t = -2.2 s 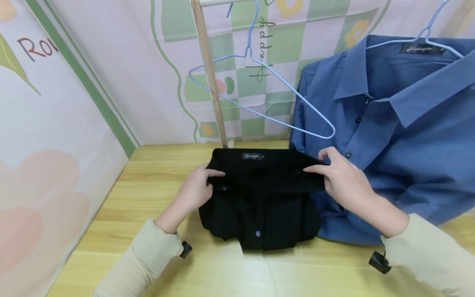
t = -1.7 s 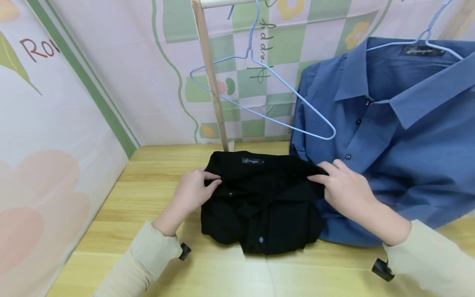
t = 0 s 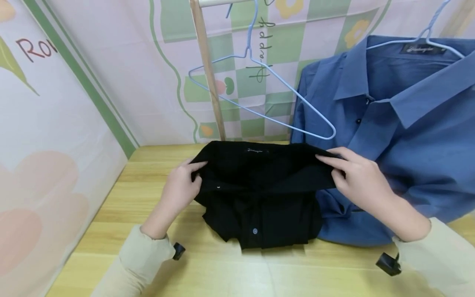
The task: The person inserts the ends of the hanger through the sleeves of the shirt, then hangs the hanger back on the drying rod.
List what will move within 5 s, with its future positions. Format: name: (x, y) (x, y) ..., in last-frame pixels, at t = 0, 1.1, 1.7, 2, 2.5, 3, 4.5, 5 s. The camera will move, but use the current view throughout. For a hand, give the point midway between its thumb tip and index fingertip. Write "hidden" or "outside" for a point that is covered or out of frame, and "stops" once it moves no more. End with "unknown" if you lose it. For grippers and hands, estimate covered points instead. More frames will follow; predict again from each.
black button-up shirt: (262, 193) (262, 204) (263, 206) (264, 208) (264, 205) (266, 195) (264, 204) (263, 195)
left hand: (214, 171) (225, 177) (230, 187) (230, 193) (223, 182) (210, 170) (227, 178) (218, 163)
right hand: (334, 164) (313, 172) (311, 181) (309, 194) (312, 188) (336, 167) (318, 195) (323, 177)

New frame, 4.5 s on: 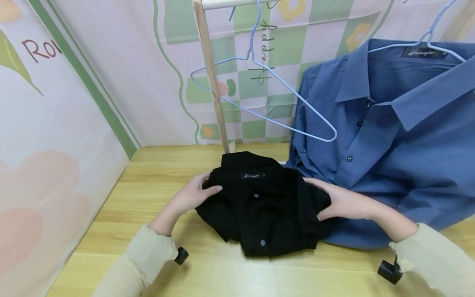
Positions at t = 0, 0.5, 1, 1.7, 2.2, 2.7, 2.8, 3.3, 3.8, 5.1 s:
black button-up shirt: (265, 205) (264, 197) (266, 206) (268, 209) (267, 212) (264, 214) (264, 213) (268, 206) (269, 195) (267, 204)
left hand: (228, 179) (219, 164) (225, 181) (227, 182) (236, 181) (241, 176) (240, 177) (225, 189) (216, 179) (220, 173)
right hand: (319, 197) (325, 179) (323, 187) (320, 176) (302, 171) (287, 186) (291, 183) (316, 161) (339, 154) (330, 157)

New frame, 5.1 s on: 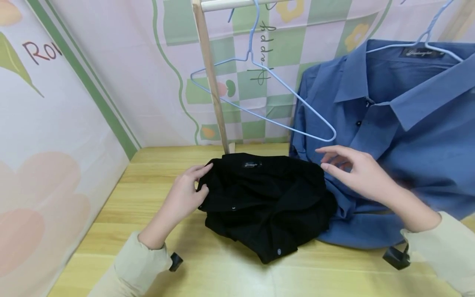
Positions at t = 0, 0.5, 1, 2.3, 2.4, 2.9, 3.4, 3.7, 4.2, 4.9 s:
light blue wire hanger: (251, 61) (251, 61) (251, 61) (253, 61) (255, 57) (265, 45) (282, 38) (302, 46) (322, 69) (327, 100)
right hand: (330, 157) (345, 128) (337, 112) (327, 104) (328, 102) (339, 97) (359, 96) (378, 107) (395, 128) (416, 150)

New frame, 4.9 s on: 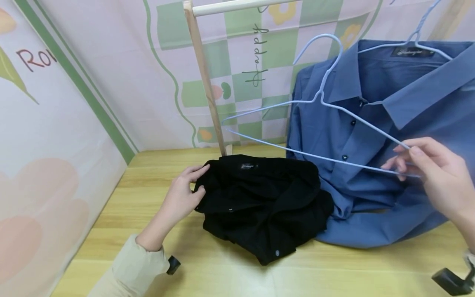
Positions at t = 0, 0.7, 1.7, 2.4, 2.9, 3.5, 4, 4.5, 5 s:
black button-up shirt: (263, 205) (264, 206) (266, 208) (266, 210) (263, 214) (261, 216) stops
light blue wire hanger: (321, 101) (304, 136) (277, 153) (258, 163) (246, 171) (247, 173) (247, 173) (243, 178) (240, 183)
left hand: (217, 174) (215, 175) (224, 176) (233, 177) (245, 174) (243, 180) (248, 181) (251, 178) (252, 186)
right hand: (409, 149) (400, 166) (374, 171) (354, 182) (342, 191) (337, 194) (339, 194) (336, 197) (333, 190)

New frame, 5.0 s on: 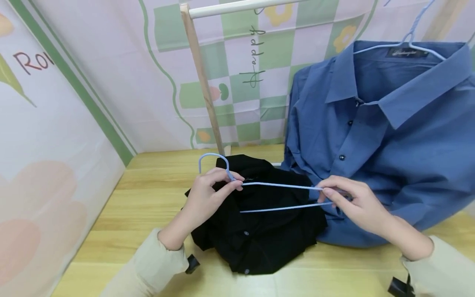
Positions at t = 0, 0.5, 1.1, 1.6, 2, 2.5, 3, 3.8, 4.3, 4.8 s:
black button-up shirt: (259, 219) (259, 217) (259, 216) (260, 214) (263, 210) (269, 206) (271, 203) (262, 204) (259, 208) (258, 208)
light blue wire hanger: (237, 183) (234, 180) (233, 181) (231, 180) (233, 180) (233, 180) (233, 177) (237, 171) stops
left hand: (250, 186) (243, 183) (242, 185) (238, 184) (239, 185) (242, 186) (244, 183) (247, 174) (249, 174) (249, 169)
right hand: (330, 189) (325, 185) (317, 190) (339, 182) (354, 176) (369, 168) (380, 173) (345, 196) (306, 202) (307, 203)

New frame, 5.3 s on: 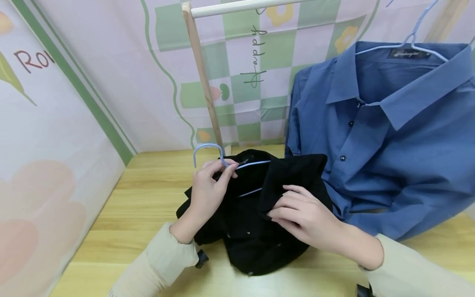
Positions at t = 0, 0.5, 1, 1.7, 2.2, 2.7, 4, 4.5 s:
black button-up shirt: (256, 210) (253, 215) (254, 213) (258, 212) (264, 212) (265, 212) (270, 209) (277, 201)
light blue wire hanger: (235, 167) (235, 170) (234, 167) (234, 167) (240, 173) (243, 169) (264, 159) (280, 146)
left hand: (247, 171) (248, 171) (246, 166) (247, 167) (254, 177) (247, 165) (238, 165) (204, 157)
right hand: (280, 218) (269, 214) (273, 204) (293, 194) (301, 169) (311, 172) (325, 174) (334, 166)

